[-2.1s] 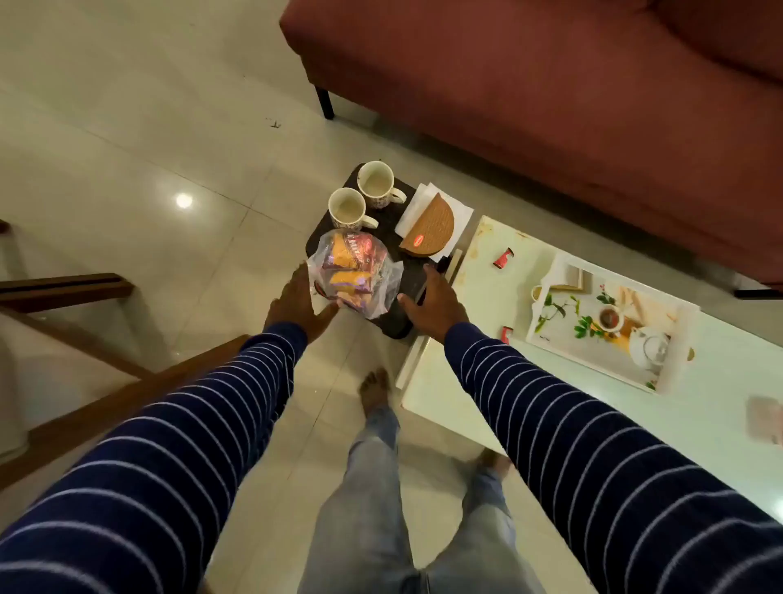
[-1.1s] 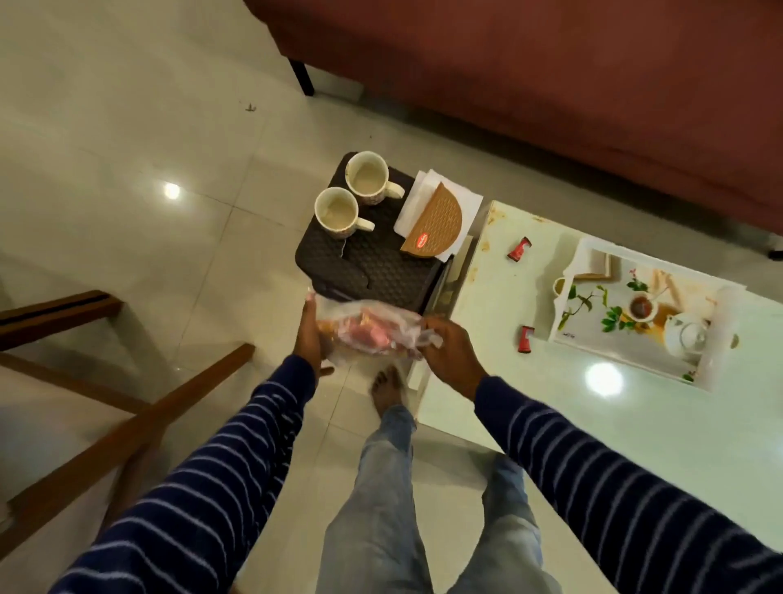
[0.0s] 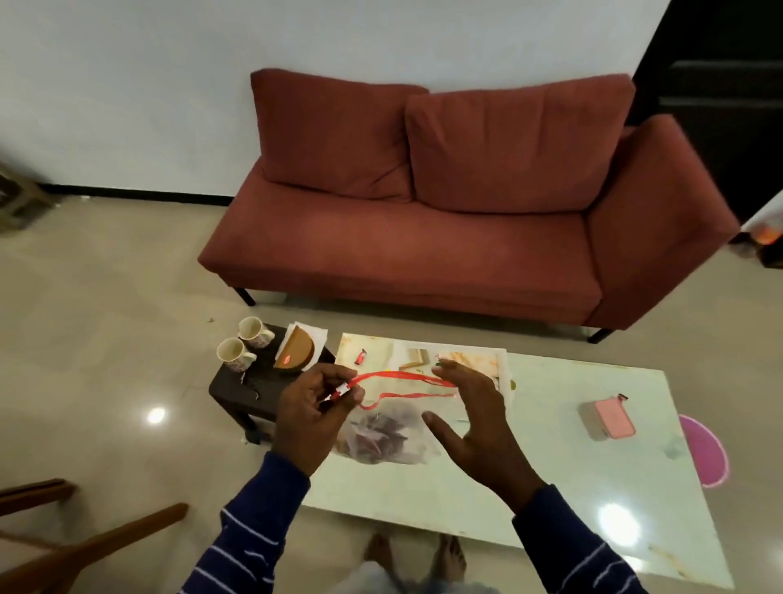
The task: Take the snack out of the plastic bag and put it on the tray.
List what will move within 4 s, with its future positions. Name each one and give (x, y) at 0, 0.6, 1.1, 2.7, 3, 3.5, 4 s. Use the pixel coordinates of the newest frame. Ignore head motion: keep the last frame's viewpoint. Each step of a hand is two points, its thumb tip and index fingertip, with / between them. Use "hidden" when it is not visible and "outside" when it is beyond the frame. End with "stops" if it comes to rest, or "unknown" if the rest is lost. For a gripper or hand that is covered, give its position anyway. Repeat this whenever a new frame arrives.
clear plastic bag with red drawstring: (389, 423) (363, 457) (372, 482) (428, 497) (405, 459) (424, 457) hidden
aloo bhujia and salted snack packet pair: (382, 435) (370, 463) (382, 475) (430, 494) (447, 480) (501, 377) hidden
left hand: (360, 394)/(356, 378) (302, 427)/(309, 420) (331, 457)/(338, 442) (406, 474)/(411, 434) (382, 475)/(387, 433) (391, 488)/(404, 448) unknown
right hand: (422, 414)/(429, 369) (376, 421)/(378, 419) (387, 434)/(388, 432) (453, 488)/(439, 479) (493, 467)/(486, 467) (525, 371)/(527, 373) unknown

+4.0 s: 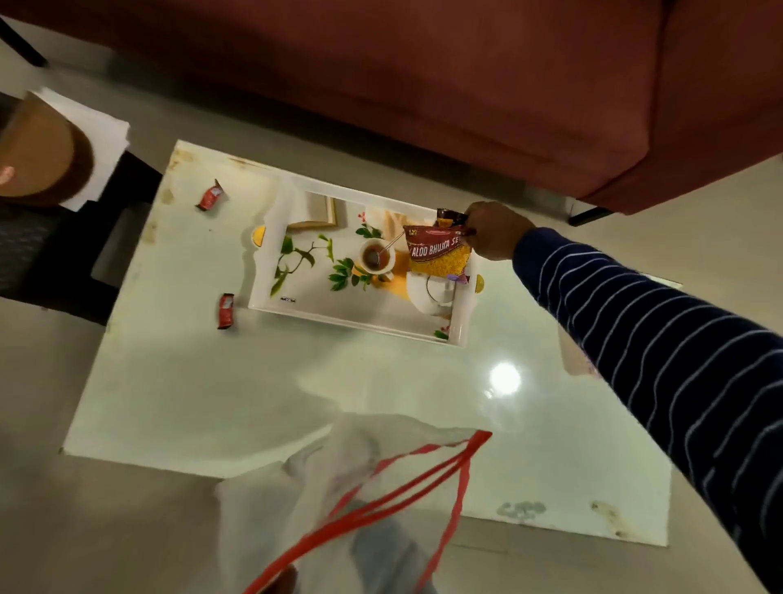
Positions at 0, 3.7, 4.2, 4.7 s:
clear plastic bag with red drawstring: hidden hidden (324, 498) (327, 530)
red and yellow aloo bhujia packet: hidden hidden (348, 483) (446, 317)

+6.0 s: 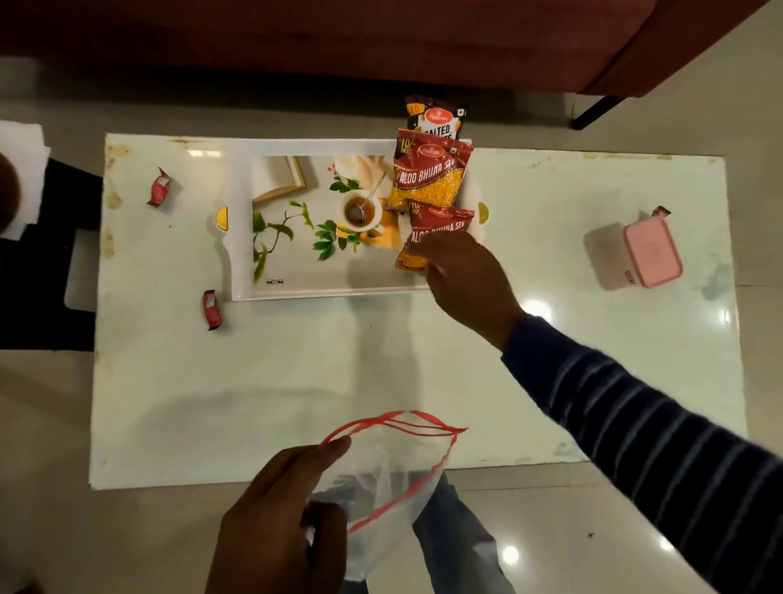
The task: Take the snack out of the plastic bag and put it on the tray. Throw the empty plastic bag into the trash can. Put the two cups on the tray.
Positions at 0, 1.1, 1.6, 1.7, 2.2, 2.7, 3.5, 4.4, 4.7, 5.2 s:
clear plastic bag with red drawstring: (379, 484) (478, 501) (611, 490) (645, 488) outside outside (775, 278) hidden hidden hidden
left hand: (327, 520)/(364, 455) outside/(664, 563) unknown

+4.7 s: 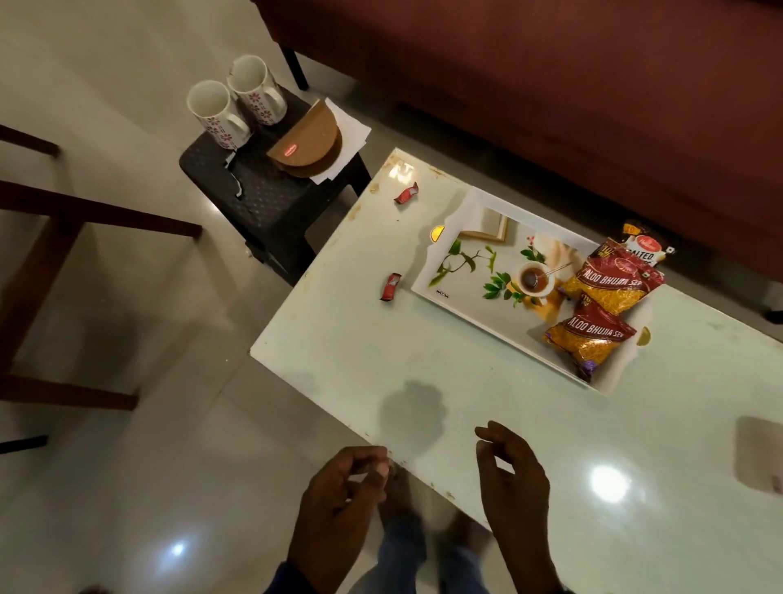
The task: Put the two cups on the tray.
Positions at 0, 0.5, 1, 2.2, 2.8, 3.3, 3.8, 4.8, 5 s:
white floral mug: (218, 114) (218, 114) (218, 114) (212, 106) (195, 115) (230, 97) (411, 160) (501, 212) (502, 212)
left hand: (380, 471)/(387, 460) (404, 457)/(410, 445) (288, 338)/(289, 324) (233, 108)/(248, 125) (196, 138)/(207, 139) (226, 127)/(240, 146) (395, 200)/(400, 223) (471, 203)/(470, 208) (471, 203)/(474, 205)
right hand: (483, 448)/(480, 433) (493, 432)/(494, 414) (400, 339)/(399, 325) (268, 88)/(275, 83) (263, 98)/(283, 83) (251, 82)/(256, 84) (442, 145)/(434, 145) (502, 225)/(510, 226) (505, 221)/(507, 223)

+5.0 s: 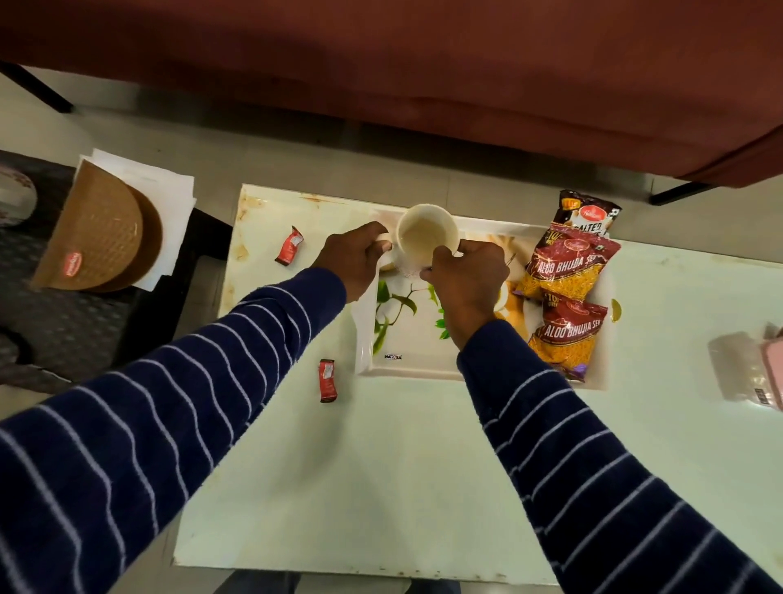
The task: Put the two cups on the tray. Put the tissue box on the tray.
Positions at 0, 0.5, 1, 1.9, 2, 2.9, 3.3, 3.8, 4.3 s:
white floral mug: (13, 196) (13, 196) outside outside outside (439, 345) (423, 331) stops
left hand: (382, 240)/(384, 236) (264, 240)/(262, 242) outside outside outside (390, 352)/(394, 345) (386, 339)/(387, 329) (285, 325)/(263, 300) (120, 286)/(30, 247)
right hand: (435, 252)/(437, 250) (425, 238)/(441, 225) (109, 195)/(113, 173) outside outside (408, 384)/(451, 326) (402, 359)/(445, 314) (429, 383)/(470, 334) (187, 346)/(215, 296)

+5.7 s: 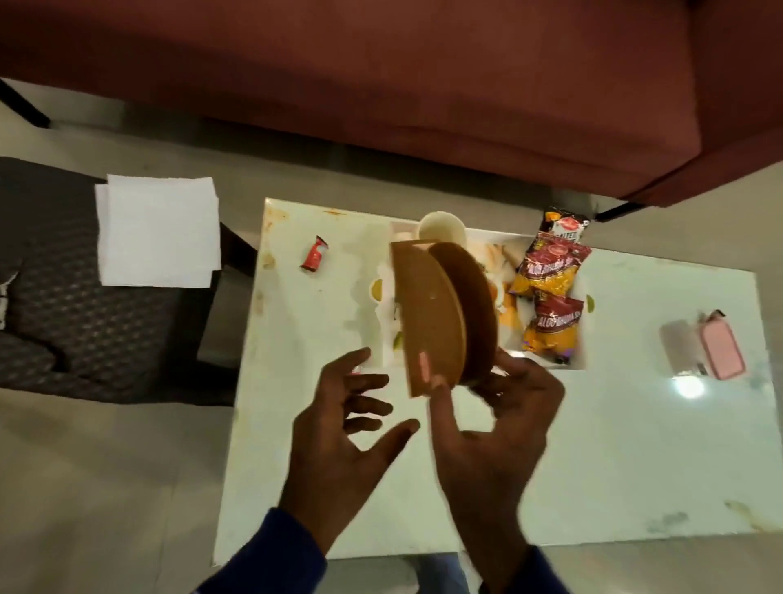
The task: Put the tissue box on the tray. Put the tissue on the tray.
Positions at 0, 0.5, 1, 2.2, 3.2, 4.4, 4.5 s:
brown semicircular tissue holder: (443, 314) (502, 300) (495, 289) stops
white paper tissues: (159, 231) (159, 231) (159, 231) (156, 229) (393, 396) (578, 444) (569, 437)
left hand: (431, 433)/(386, 359) (475, 439)/(468, 410) (448, 409)/(446, 392) (134, 242)/(95, 237) (375, 340)/(383, 341) (527, 428)/(548, 435) (502, 414)/(546, 426)
right hand: (437, 375)/(510, 351) (501, 318)/(543, 298) (495, 308)/(536, 288) (185, 239)/(206, 226) (418, 405)/(414, 362) (578, 435)/(597, 433) (584, 429)/(583, 415)

